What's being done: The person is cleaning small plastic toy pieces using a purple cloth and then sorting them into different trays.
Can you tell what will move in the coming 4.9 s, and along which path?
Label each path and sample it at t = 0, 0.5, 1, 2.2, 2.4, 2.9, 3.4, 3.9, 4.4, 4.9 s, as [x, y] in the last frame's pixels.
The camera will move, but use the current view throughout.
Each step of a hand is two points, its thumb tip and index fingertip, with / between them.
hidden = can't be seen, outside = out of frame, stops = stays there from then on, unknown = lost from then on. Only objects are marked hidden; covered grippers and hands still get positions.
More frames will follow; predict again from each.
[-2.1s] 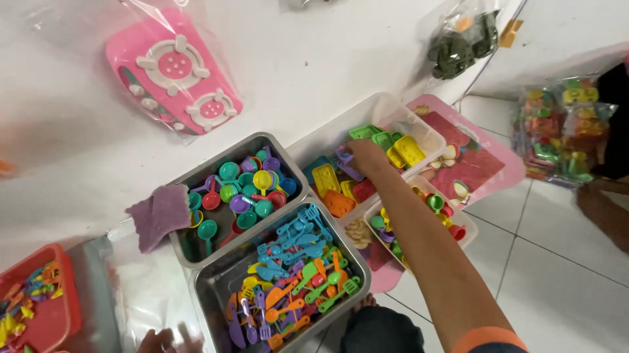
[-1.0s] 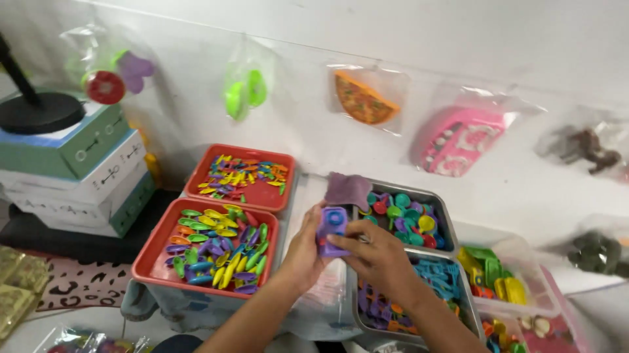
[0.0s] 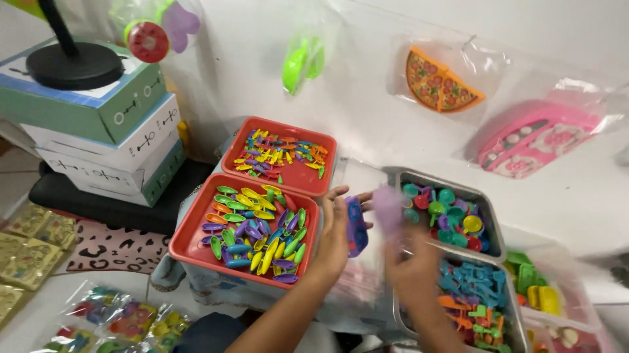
purple toy stove: [356, 227] [354, 213] [341, 212] hidden hidden hidden hidden [361, 228] [350, 223] [358, 228]
purple cloth: [388, 211] [364, 242] [359, 244] [364, 246] [372, 243] [378, 245] [383, 249] [380, 247] [357, 262] [375, 246]
left hand: [335, 199]/[350, 193] [329, 204]/[369, 198] [315, 201]/[357, 197] [343, 218]/[373, 213] [348, 222]/[379, 217] [359, 224]/[383, 217] [361, 225]/[386, 223] [344, 211]/[379, 208] [318, 201]/[360, 195] [336, 203]/[377, 204]
right hand: [396, 244]/[402, 229] [373, 274]/[371, 241] [368, 271]/[366, 242] [364, 271]/[366, 239] [370, 273]/[370, 241] [375, 270]/[375, 239] [379, 263]/[385, 241] [378, 268]/[382, 241] [357, 278]/[357, 255] [377, 265]/[377, 239]

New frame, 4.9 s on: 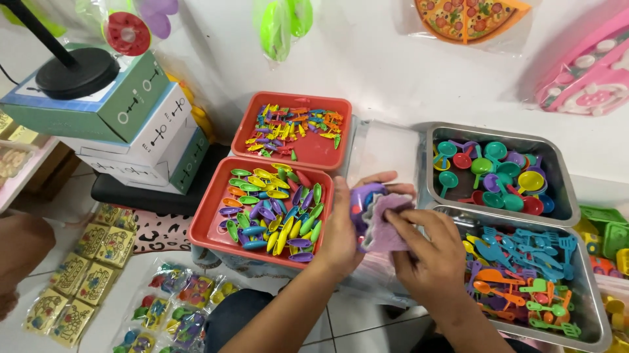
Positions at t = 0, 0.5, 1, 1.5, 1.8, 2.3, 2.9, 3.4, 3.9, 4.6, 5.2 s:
purple toy stove: [364, 204] [357, 201] [351, 198] [366, 234] [371, 238] [333, 202] [343, 193] [351, 202] [359, 210] [383, 211] [379, 196]
purple cloth: [385, 223] [386, 224] [357, 242] [386, 219] [391, 211] [355, 239] [354, 235] [400, 221] [457, 194] [407, 222] [399, 218]
left hand: [333, 179]/[387, 172] [351, 201]/[405, 181] [302, 176]/[362, 162] [356, 180]/[393, 173] [364, 183]/[391, 169] [297, 185]/[325, 179] [304, 200]/[348, 170] [384, 236]/[384, 163] [351, 180]/[366, 173] [370, 198]/[391, 177] [364, 194]/[390, 175]
right hand: [393, 243]/[388, 214] [376, 250]/[377, 215] [357, 266]/[352, 236] [397, 250]/[391, 208] [396, 244]/[399, 199] [362, 258]/[363, 224] [364, 259]/[356, 225] [404, 243]/[396, 202] [469, 202]/[458, 193] [418, 226]/[411, 218] [400, 244]/[392, 214]

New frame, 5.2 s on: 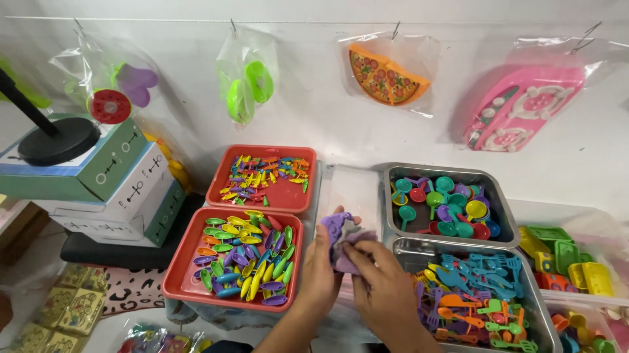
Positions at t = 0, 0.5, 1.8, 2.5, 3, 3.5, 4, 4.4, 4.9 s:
purple toy stove: [335, 229] [354, 234] [346, 233] [343, 233] [354, 255] [358, 260] [346, 245] [345, 241] [353, 235]
purple cloth: [353, 248] [361, 255] [364, 244] [358, 247] [380, 233] [380, 234] [363, 241] [362, 249] [369, 249]
left hand: [321, 229]/[345, 210] [335, 235]/[359, 217] [337, 238]/[361, 221] [333, 233]/[364, 219] [340, 237]/[365, 225] [347, 241]/[371, 241] [329, 231]/[353, 216] [330, 229]/[357, 218] [339, 236]/[365, 221]
right hand: [356, 272]/[346, 245] [371, 271]/[363, 238] [356, 268]/[352, 255] [356, 271]/[350, 258] [373, 254]/[364, 235] [369, 256]/[365, 239] [365, 263]/[355, 246] [362, 266]/[353, 249] [358, 267]/[350, 251]

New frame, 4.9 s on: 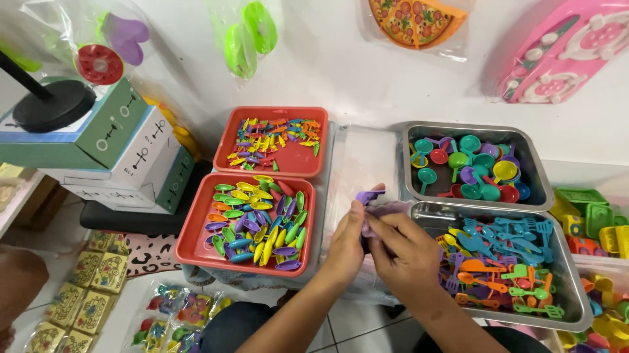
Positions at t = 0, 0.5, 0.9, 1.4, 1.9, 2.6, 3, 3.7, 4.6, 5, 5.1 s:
purple toy stove: [368, 201] [344, 201] [345, 200] [351, 200] [358, 199] [375, 217] hidden hidden [382, 222] stops
purple cloth: [385, 216] [361, 217] [364, 227] [360, 234] [366, 216] [456, 196] [410, 228] [389, 223] [372, 210] [368, 205] [366, 200]
left hand: [352, 202]/[381, 186] [323, 190]/[351, 170] [325, 189]/[353, 169] [330, 193]/[357, 173] [340, 198]/[365, 181] [383, 229]/[372, 192] [390, 212]/[395, 214] [376, 210]/[375, 239] [366, 195]/[366, 200] [363, 193]/[361, 196] [361, 189]/[360, 193]
right hand: [373, 235]/[364, 218] [364, 243]/[354, 226] [365, 241]/[353, 228] [355, 249]/[350, 237] [365, 240]/[359, 225] [480, 177]/[479, 179] [423, 207]/[418, 193] [401, 231]/[400, 228] unknown

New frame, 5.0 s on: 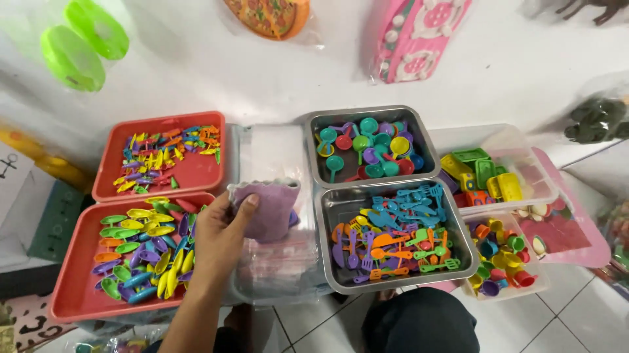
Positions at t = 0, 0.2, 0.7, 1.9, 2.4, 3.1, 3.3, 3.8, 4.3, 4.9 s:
purple cloth: [265, 209] [263, 204] [245, 199] [224, 203] [245, 202] [252, 205] [264, 213] [284, 247] [247, 220] [259, 225]
small green toy pot: hidden hidden hidden hidden [438, 194] [292, 200] [285, 207] [285, 206] [293, 199] [280, 194]
left hand: [257, 198]/[257, 202] [255, 194]/[256, 198] [239, 186]/[238, 195] [193, 199]/[198, 194] [213, 195]/[225, 191] [249, 237]/[244, 206] [253, 241]/[246, 230] [261, 239]/[277, 229] [233, 218]/[242, 198] [234, 220]/[244, 199]

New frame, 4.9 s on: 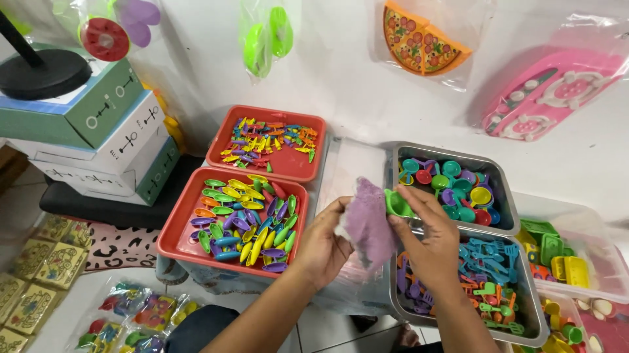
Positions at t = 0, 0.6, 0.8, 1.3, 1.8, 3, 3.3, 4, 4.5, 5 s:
purple cloth: [367, 225] [343, 339] [343, 339] [330, 341] outside [382, 218] [369, 223] [358, 242] [380, 244] [384, 236]
small green toy pot: [398, 203] [397, 201] [372, 216] hidden hidden [340, 206] [340, 207] [341, 210] [343, 218] [337, 197]
left hand: [344, 214]/[356, 198] [364, 229]/[368, 200] [367, 224]/[376, 209] [332, 206]/[336, 205] [305, 195]/[316, 192] [367, 224]/[363, 195] [363, 216]/[362, 198] [350, 235]/[358, 201] [369, 240]/[368, 216] [339, 205]/[354, 184]
right hand: [391, 218]/[401, 187] [387, 217]/[401, 188] [371, 229]/[393, 199] [332, 339]/[326, 335] outside [390, 226]/[411, 202] [370, 238]/[377, 212] [374, 243]/[375, 235] [383, 236]/[386, 221] [399, 234]/[395, 220]

